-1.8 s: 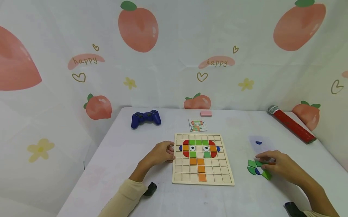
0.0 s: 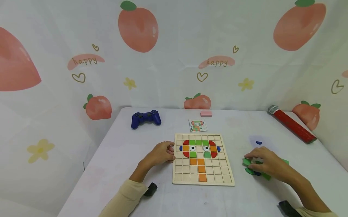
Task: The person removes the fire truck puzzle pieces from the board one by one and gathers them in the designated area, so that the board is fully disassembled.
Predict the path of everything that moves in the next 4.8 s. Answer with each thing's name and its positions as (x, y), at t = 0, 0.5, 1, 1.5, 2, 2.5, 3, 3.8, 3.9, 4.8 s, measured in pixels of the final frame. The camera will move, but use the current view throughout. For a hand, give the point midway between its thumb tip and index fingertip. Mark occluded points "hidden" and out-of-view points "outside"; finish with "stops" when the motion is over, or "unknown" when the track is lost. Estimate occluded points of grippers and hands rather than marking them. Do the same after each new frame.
green square tile: (247, 162) (226, 164) (208, 170) (197, 174) (194, 177) stops
right hand: (246, 165) (224, 167) (205, 172) (195, 178) (192, 181) (193, 181) (209, 171) (247, 162) (251, 161) (277, 161)

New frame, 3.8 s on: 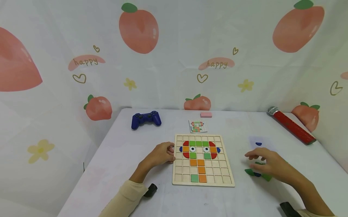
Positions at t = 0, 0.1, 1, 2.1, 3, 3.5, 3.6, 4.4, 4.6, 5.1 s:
green square tile: (284, 163) (284, 163) (284, 163) (285, 164) (263, 159) (242, 163) (238, 163) (208, 168) (202, 168) (194, 169)
right hand: (246, 163) (251, 162) (277, 162) (285, 167) (262, 160) (240, 166) (235, 166) (205, 171) (199, 171) (192, 173)

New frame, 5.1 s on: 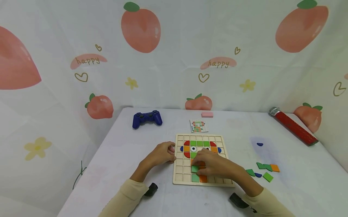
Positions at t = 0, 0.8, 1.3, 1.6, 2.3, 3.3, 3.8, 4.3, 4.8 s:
right hand: (192, 172) (193, 172) (209, 169) (227, 167) (251, 170) (265, 177) (267, 177) (268, 175) (270, 171)

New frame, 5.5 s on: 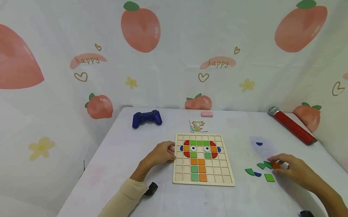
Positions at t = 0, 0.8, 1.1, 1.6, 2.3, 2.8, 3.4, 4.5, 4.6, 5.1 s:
green quarter-circle tile: (268, 165) (269, 166) (269, 166) (268, 165) (242, 161) (222, 163) (212, 167) (209, 170) stops
right hand: (270, 167) (269, 167) (268, 168) (266, 167) (240, 165) (219, 168) (209, 171) (206, 172) (206, 172) (211, 171)

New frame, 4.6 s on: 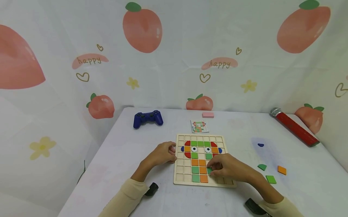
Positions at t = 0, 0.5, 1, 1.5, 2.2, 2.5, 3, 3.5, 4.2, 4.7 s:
lime green square tile: (271, 179) (271, 179) (271, 179) (271, 179) (271, 179) (272, 179) (268, 176) (247, 169) (208, 167) (193, 167)
right hand: (207, 173) (212, 172) (241, 173) (265, 176) (271, 180) (271, 181) (267, 178) (245, 173) (206, 170) (191, 171)

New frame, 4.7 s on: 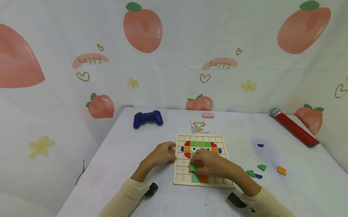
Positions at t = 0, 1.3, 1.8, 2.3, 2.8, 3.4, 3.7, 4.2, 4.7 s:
right hand: (191, 171) (185, 171) (185, 172) (188, 168) (208, 165) (236, 164) (248, 164) (259, 166) (262, 168)

